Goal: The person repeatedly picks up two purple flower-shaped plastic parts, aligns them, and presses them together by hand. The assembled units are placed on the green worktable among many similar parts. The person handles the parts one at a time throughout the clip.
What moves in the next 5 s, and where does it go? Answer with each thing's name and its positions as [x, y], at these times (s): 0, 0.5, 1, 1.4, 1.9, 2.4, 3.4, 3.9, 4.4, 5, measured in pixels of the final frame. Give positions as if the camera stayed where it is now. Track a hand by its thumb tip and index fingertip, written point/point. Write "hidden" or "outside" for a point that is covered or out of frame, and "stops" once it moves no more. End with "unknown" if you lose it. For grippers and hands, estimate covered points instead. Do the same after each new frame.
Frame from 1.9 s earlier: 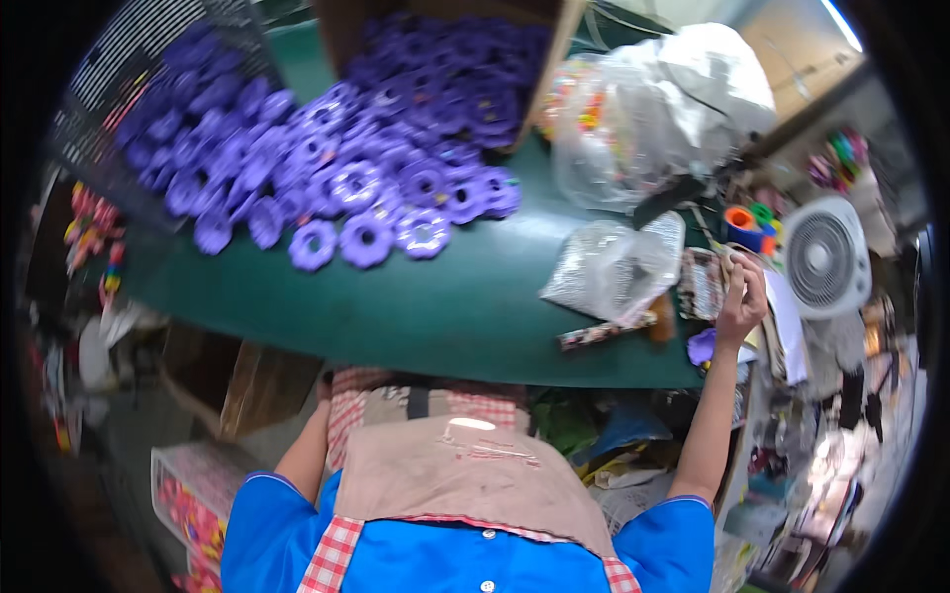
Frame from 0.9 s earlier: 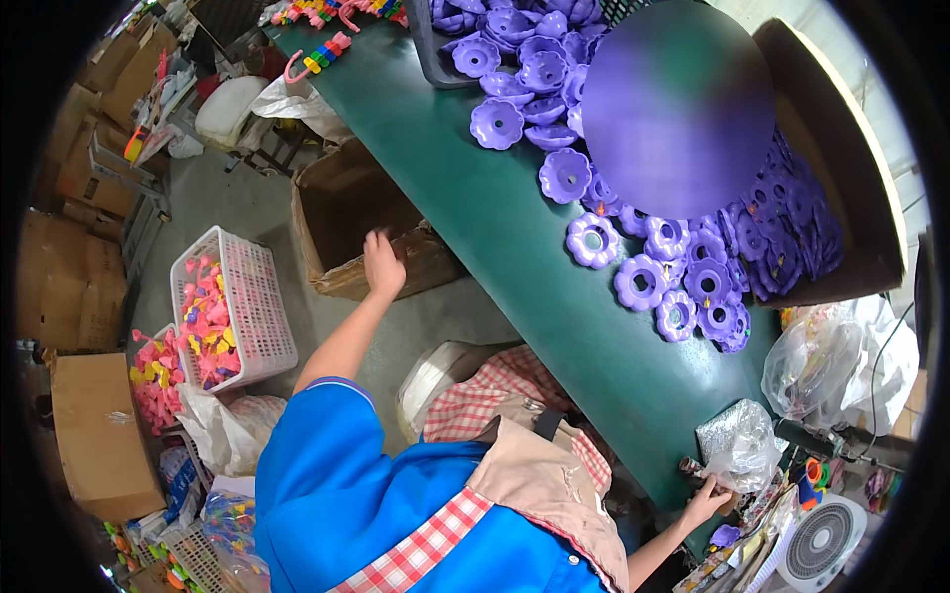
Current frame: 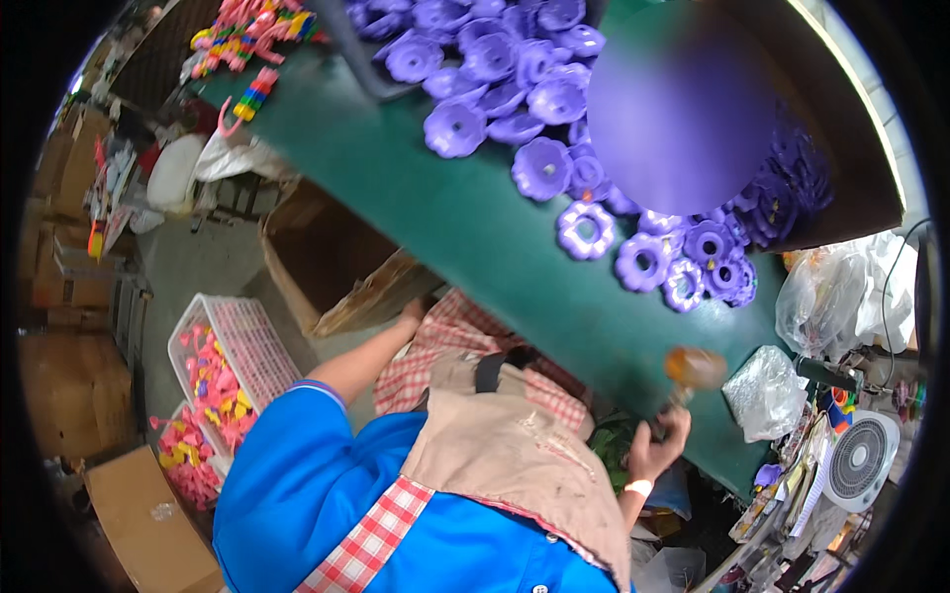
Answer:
amber-headed mallet: [686, 382] [646, 345] [646, 345] [646, 345] [646, 345] [646, 345] [646, 345] [646, 345] [640, 347] [580, 278]
purple flower-shaped cup: [454, 127] [454, 127] [464, 129] [464, 202] [484, 230] [499, 251] [503, 255] [509, 266] [515, 250] [503, 254]
purple flower-shaped ring: [585, 230] [585, 230] [553, 262] [562, 246] [561, 237] [570, 243] [538, 274] [535, 282] [526, 266] [518, 273]
left hand: [440, 311]/[438, 298] [390, 344]/[386, 344] [479, 162]/[477, 123] [473, 220]/[457, 172] [451, 199]/[500, 202] [469, 209]/[523, 223] [495, 211]/[541, 231] [504, 228]/[537, 237] [532, 291]/[541, 225] [523, 292]/[498, 222]
right hand: [648, 425]/[659, 422] [607, 300]/[617, 273] [556, 301]/[560, 282] [583, 249]/[559, 235] [598, 239]/[558, 220] [584, 269]/[582, 226] [524, 316]/[531, 245] [518, 318]/[525, 255] [631, 373]/[656, 351] [577, 325]/[589, 284]

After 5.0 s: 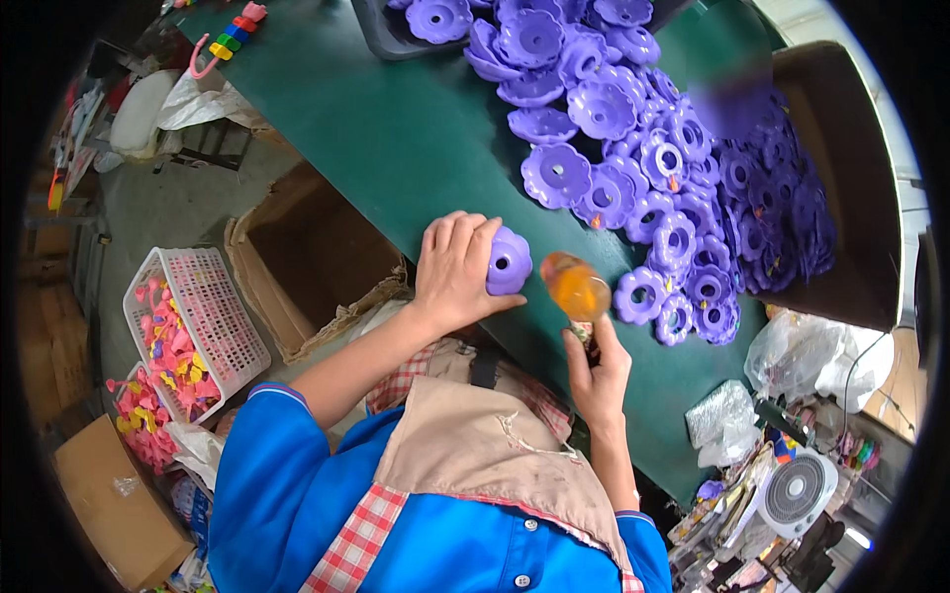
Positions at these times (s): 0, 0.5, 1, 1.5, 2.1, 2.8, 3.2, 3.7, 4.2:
amber-headed mallet: [579, 298] [590, 350] stops
purple flower-shaped cup: [500, 261] [288, 240] [288, 240] [288, 240] hidden hidden hidden hidden hidden
purple flower-shaped ring: [503, 267] [292, 242] [292, 242] [292, 242] hidden hidden hidden hidden hidden
purple flower-shaped cup: [557, 175] [558, 170] [479, 225] [476, 217] [477, 206] stops
purple flower-shaped ring: [604, 196] [619, 187] [554, 242] [553, 249] [558, 252] [560, 257] [565, 260] [560, 262] [559, 244]
pink hooked toy with colored beads: [229, 39] [229, 39] [229, 39] [229, 39] [230, 41] [240, 38] outside hidden hidden
pink hooked toy with colored beads: hidden hidden [280, 14] [280, 14] [280, 14] [280, 14] [280, 14] outside outside
left hand: [511, 296]/[497, 220] [550, 230]/[562, 178] [499, 253]/[489, 194] [502, 234]/[490, 188] [259, 35]/[198, 58] [230, 53]/[210, 59] outside outside [297, 69]/[282, 56]
right hand: [565, 341]/[584, 301] [604, 227]/[603, 180] [552, 284]/[562, 223] [544, 283]/[563, 236] [550, 288]/[568, 241] [546, 293]/[571, 239] [549, 296]/[576, 242] [544, 298]/[573, 244] [550, 279]/[566, 228]

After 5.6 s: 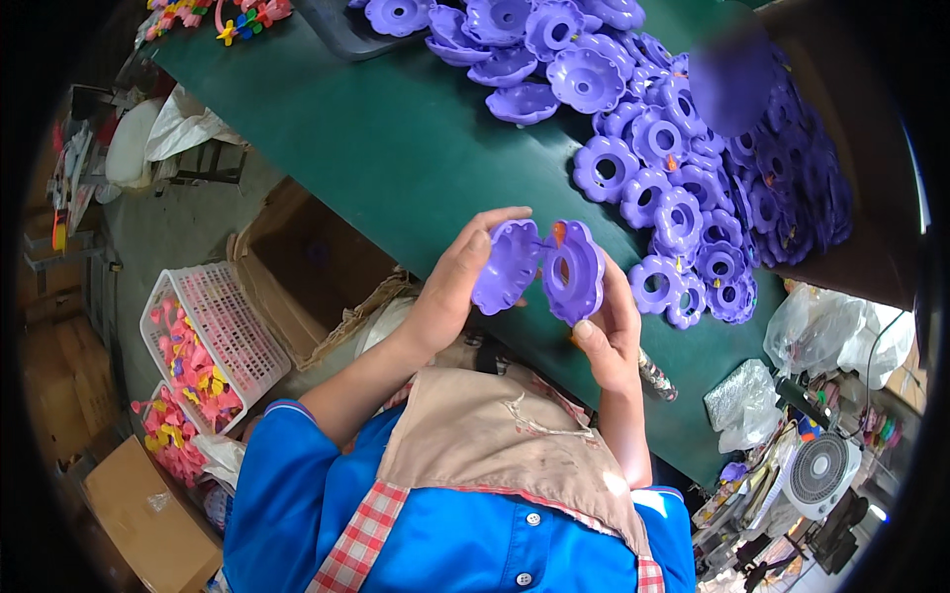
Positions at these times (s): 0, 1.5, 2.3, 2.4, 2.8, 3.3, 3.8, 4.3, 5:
amber-headed mallet: [644, 368] [644, 368] [644, 368] [644, 368] [644, 368] [644, 368] [644, 368] [613, 334] [625, 343]
purple flower-shaped cup: [505, 265] [511, 287] [510, 281] [512, 285] [510, 291] [510, 292] [517, 293] [484, 240] [516, 287]
purple flower-shaped ring: [572, 271] [533, 289] [533, 283] [533, 288] [534, 299] [537, 301] [533, 292] [488, 247] [537, 294]
left hand: [474, 221]/[524, 210] [513, 299]/[530, 224] [534, 301]/[530, 221] [531, 310]/[535, 226] [517, 299]/[530, 233] [518, 303]/[529, 232] [548, 324]/[534, 234] [500, 274]/[495, 197] [534, 288]/[543, 245]
right hand: [570, 329]/[582, 241] [512, 346]/[539, 267] [511, 336]/[538, 262] [514, 342]/[543, 260] [528, 352]/[541, 258] [538, 361]/[540, 263] [510, 355]/[543, 258] [611, 360]/[635, 330] [547, 283]/[541, 301]

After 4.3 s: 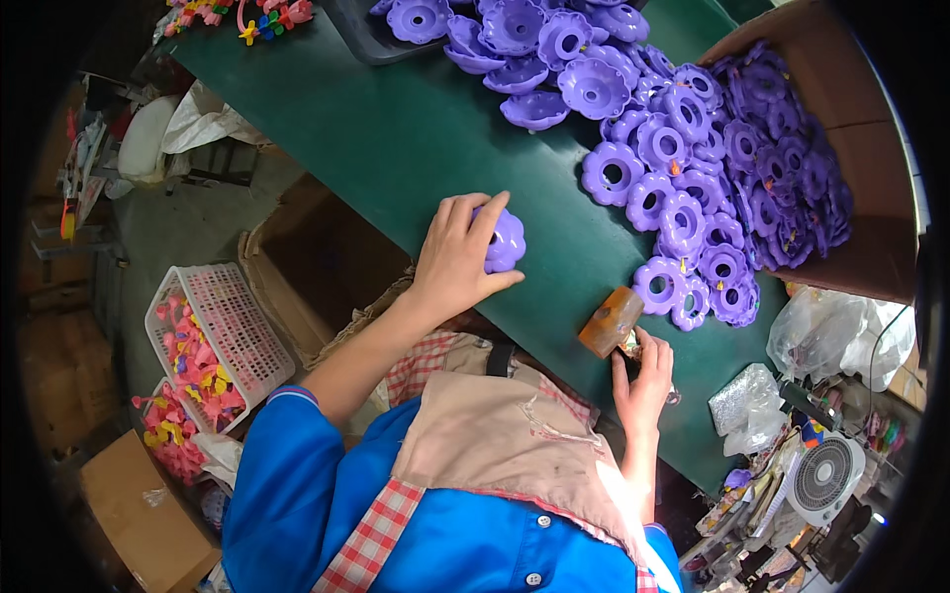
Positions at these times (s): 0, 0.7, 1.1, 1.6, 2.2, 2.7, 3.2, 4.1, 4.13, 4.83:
amber-headed mallet: [620, 332] [633, 336] [619, 327] [632, 310] [568, 290] stops
purple flower-shaped cup: [496, 240] [528, 282] [504, 231] [500, 233] [330, 239] hidden hidden hidden hidden hidden
purple flower-shaped ring: [500, 246] [548, 288] [507, 236] [503, 238] [331, 243] hidden hidden hidden hidden hidden
purple flower-shaped cup: [534, 108] [534, 108] [534, 108] [534, 108] [534, 108] [465, 177] [450, 170] [479, 218] [479, 218] [492, 237]
purple flower-shaped ring: [612, 173] [612, 173] [612, 173] [612, 173] [612, 173] [612, 173] [525, 218] [543, 215] [541, 215] [529, 242]
left hand: [511, 273]/[508, 198] [546, 280]/[553, 244] [510, 270]/[522, 193] [518, 264]/[483, 192] [446, 241]/[393, 188] [466, 180]/[451, 145] [466, 167]/[469, 145] [451, 169]/[514, 182] [452, 171]/[514, 182] [468, 186]/[522, 191]
right hand: [618, 361]/[640, 331] [558, 277]/[552, 296] [597, 354]/[627, 330] [573, 304]/[587, 273] [607, 217]/[620, 193] [555, 232]/[560, 202] [523, 261]/[538, 246] [561, 268]/[561, 246] [558, 269]/[559, 247] [517, 309]/[538, 246]

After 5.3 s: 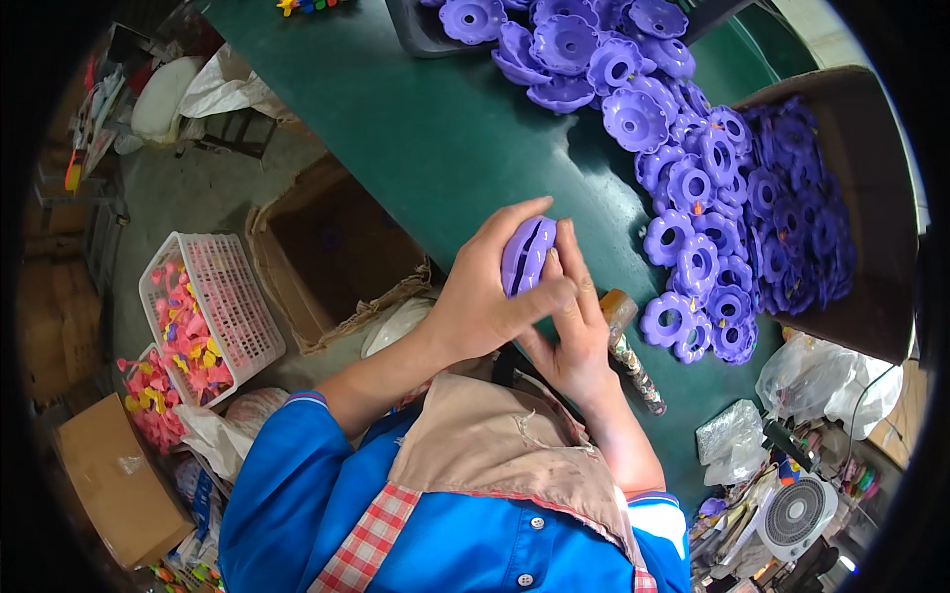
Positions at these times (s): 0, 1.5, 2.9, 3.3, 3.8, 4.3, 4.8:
amber-headed mallet: [620, 335] [591, 297] [571, 312] stops
purple flower-shaped cup: [520, 256] [488, 222] hidden hidden hidden hidden hidden
purple flower-shaped ring: [539, 258] [489, 225] hidden hidden hidden hidden hidden
purple flower-shaped cup: [561, 93] [561, 93] [509, 213] [519, 237] [534, 252] [532, 258] [538, 235]
purple flower-shaped ring: [668, 237] [668, 237] [599, 225] [592, 244] [586, 256] [556, 254] [549, 238]
left hand: [562, 272]/[545, 208] [506, 252]/[478, 182] [463, 162]/[531, 171] [490, 172]/[550, 193] [518, 188]/[573, 205] [530, 189]/[570, 208] [560, 260]/[564, 186]
right hand: [504, 323]/[534, 250] [608, 326]/[625, 296] [623, 258]/[605, 206] [596, 300]/[595, 217] [580, 310]/[592, 228] [533, 313]/[556, 233] [530, 336]/[577, 258]

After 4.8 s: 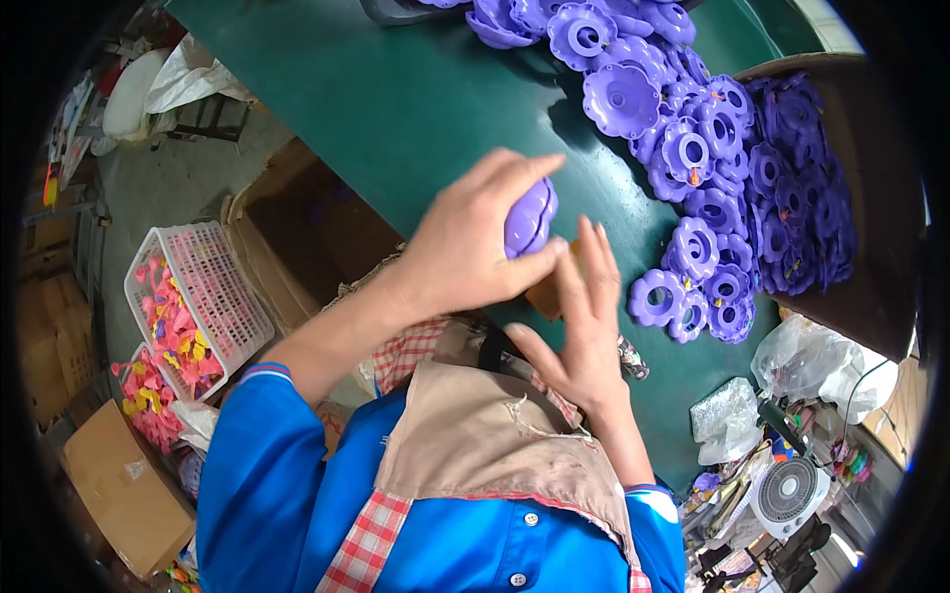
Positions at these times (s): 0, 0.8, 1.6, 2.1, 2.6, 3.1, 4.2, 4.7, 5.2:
amber-headed mallet: [555, 296] [600, 232] [562, 281] [562, 281] [562, 281] [562, 281] [700, 262] [638, 232] hidden
purple flower-shaped cup: [525, 216] [481, 189] hidden hidden hidden hidden hidden hidden hidden
purple flower-shaped ring: [539, 219] [486, 195] hidden hidden hidden hidden hidden hidden hidden
purple flower-shaped cup: [620, 99] [620, 99] [502, 151] [478, 149] [484, 194] [481, 204] [467, 203] [338, 202] hidden
purple flower-shaped ring: [687, 154] [687, 154] [605, 192] [551, 166] [569, 200] [555, 207] [479, 210] [356, 210] hidden
purple flower-shaped ring: [582, 34] [582, 34] [582, 34] [582, 34] [582, 34] [582, 34] [582, 34] [582, 34] [526, 73]
purple flower-shaped ring: hidden hidden hidden hidden [586, 98] [586, 98] [586, 98] [586, 98] [582, 192]
purple flower-shaped ring: hidden hidden hidden [573, 121] [573, 121] [573, 121] [573, 121] [573, 121] [563, 158]
left hand: [551, 243]/[555, 159] [497, 226]/[464, 146] [502, 151]/[506, 117] [448, 115]/[486, 116] [433, 128]/[514, 150] [460, 142]/[524, 158] [502, 234]/[466, 153] [428, 214]/[363, 159] [519, 124]/[540, 83]
right hand: [519, 322]/[570, 240] [589, 279]/[611, 242] [638, 185]/[639, 160] [541, 208]/[565, 146] [569, 258]/[580, 166] [546, 267]/[562, 179] [602, 297]/[610, 279] [643, 243]/[669, 208] [604, 182]/[616, 132]

